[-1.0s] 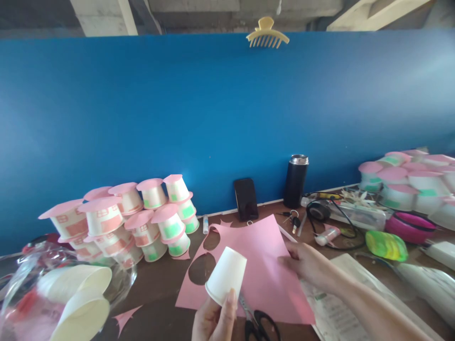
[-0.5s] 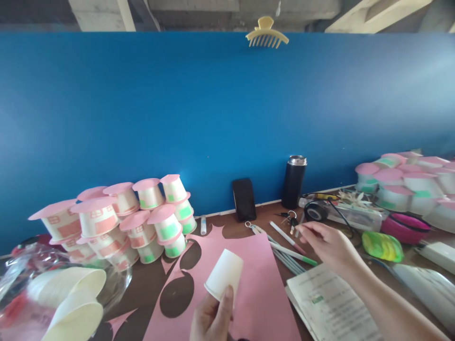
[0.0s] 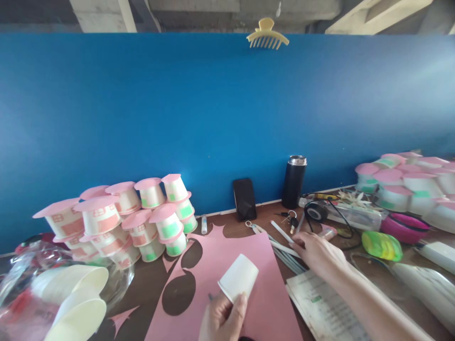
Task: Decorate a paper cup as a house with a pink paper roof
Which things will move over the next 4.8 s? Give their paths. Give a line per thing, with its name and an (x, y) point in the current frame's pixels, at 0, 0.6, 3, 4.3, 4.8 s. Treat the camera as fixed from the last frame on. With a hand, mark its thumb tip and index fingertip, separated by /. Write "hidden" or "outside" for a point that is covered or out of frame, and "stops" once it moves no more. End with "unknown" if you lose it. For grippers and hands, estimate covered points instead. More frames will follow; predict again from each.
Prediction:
white paper cup: (238, 278) (249, 285) (229, 270) (235, 268) (232, 266)
white marker with pink end: (285, 234) (286, 237) (289, 272) hidden hidden
left hand: (249, 291)/(239, 320) (255, 298)/(258, 312) (229, 278)/(237, 301) (240, 291)/(240, 283) (230, 283)/(236, 286)
right hand: (294, 242)/(294, 245) (293, 243)/(298, 244) (266, 259)/(259, 253) unknown

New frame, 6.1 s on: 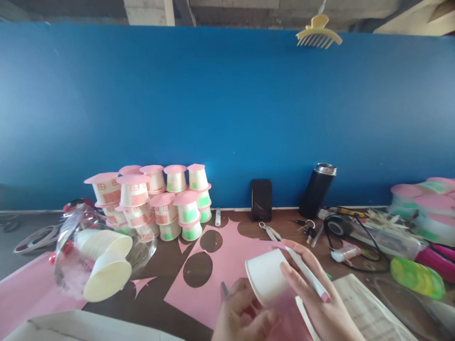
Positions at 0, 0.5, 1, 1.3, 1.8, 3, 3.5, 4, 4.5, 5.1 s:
white paper cup: (268, 276) (253, 263) stops
white marker with pink end: (306, 273) (325, 278) (308, 298) (297, 310) (297, 308) (296, 308) (297, 308) (297, 311) (297, 313) (293, 316)
left hand: (275, 304)/(273, 296) (244, 275)/(245, 282) (245, 276)/(242, 279) (248, 278)/(246, 283) (248, 277)/(248, 282) (247, 280)/(248, 285) stops
right hand: (285, 265)/(283, 244) (309, 280)/(301, 249) unknown

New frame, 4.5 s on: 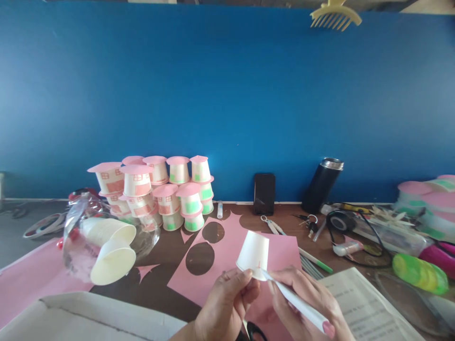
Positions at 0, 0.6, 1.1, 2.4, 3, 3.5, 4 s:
white paper cup: (253, 255) (253, 253) (253, 253) (260, 263) stops
white marker with pink end: (299, 302) (294, 305) (296, 305) (331, 278) (303, 302) stops
left hand: (249, 269)/(250, 274) (248, 269)/(249, 275) (248, 269)/(248, 277) (255, 275)/(254, 284) (259, 278)/(258, 289) (259, 279)/(260, 290) (261, 280)/(260, 292)
right hand: (277, 287)/(271, 282) (274, 290)/(265, 294) (278, 293)/(270, 292) (307, 265)/(296, 243) (278, 288)/(273, 282) stops

